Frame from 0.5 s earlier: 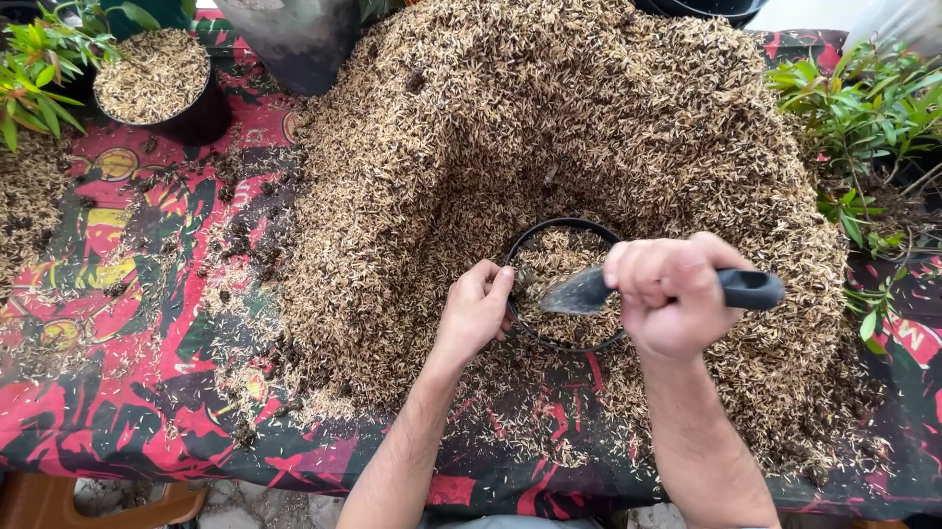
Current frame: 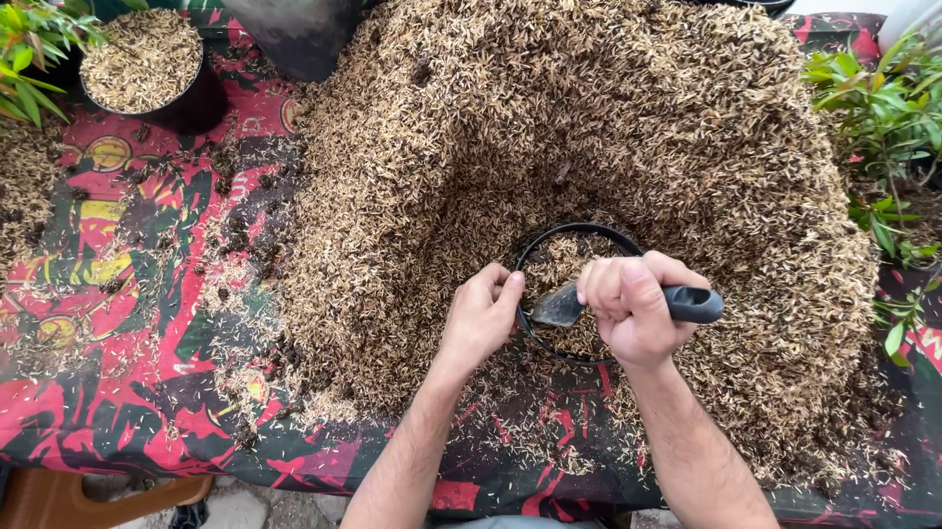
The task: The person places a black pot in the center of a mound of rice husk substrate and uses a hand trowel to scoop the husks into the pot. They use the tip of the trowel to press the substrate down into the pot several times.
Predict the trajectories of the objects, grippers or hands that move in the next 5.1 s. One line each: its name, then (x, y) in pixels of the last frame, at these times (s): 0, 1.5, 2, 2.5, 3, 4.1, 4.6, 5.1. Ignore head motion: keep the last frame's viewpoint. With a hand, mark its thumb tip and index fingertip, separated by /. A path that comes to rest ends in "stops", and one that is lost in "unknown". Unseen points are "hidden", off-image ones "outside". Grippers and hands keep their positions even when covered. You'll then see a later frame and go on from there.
hand trowel with dark handle: (629, 304) (646, 292) (611, 284) (619, 278) (646, 285) (637, 307) (621, 305) (675, 306)
black plastic pot: (580, 291) (567, 284) (567, 291) (570, 283) (576, 293) (577, 303) stops
left hand: (515, 277)/(519, 295) (508, 265)/(511, 281) (518, 248)/(518, 264) (516, 244)/(518, 264) (521, 282)/(518, 303) (528, 273)/(522, 278) (540, 250)/(535, 269) (515, 269)/(518, 291)
right hand: (619, 265)/(627, 312) (659, 247)/(655, 294) (605, 229)/(607, 285) (621, 231)/(623, 282) (652, 229)/(642, 285) (644, 260)/(639, 311) (622, 257)/(621, 306) (697, 257)/(684, 307)

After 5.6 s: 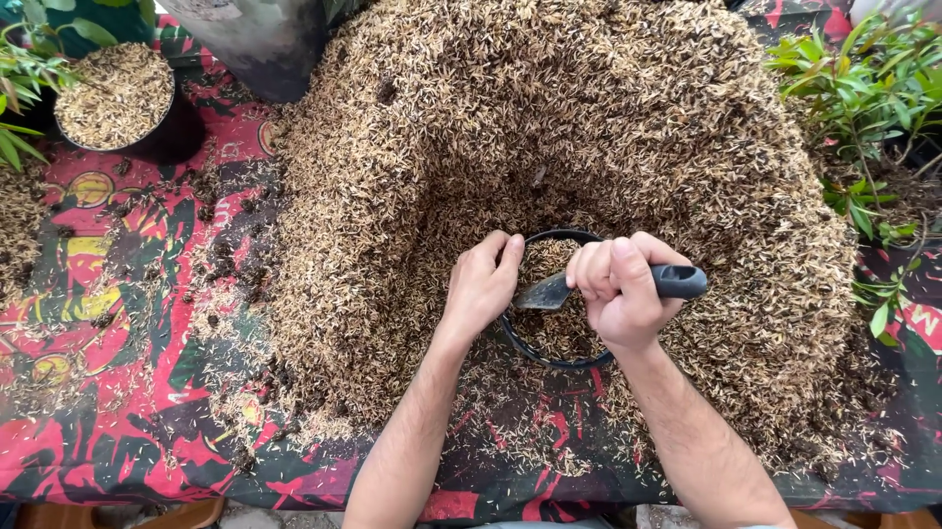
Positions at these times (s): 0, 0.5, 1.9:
hand trowel with dark handle: (609, 285) (702, 267) (606, 273)
left hand: (518, 242)/(523, 264) (494, 266)/(502, 261) (498, 258)/(505, 252)
right hand: (610, 239)/(618, 289) (761, 221)/(724, 264) (612, 218)/(607, 272)

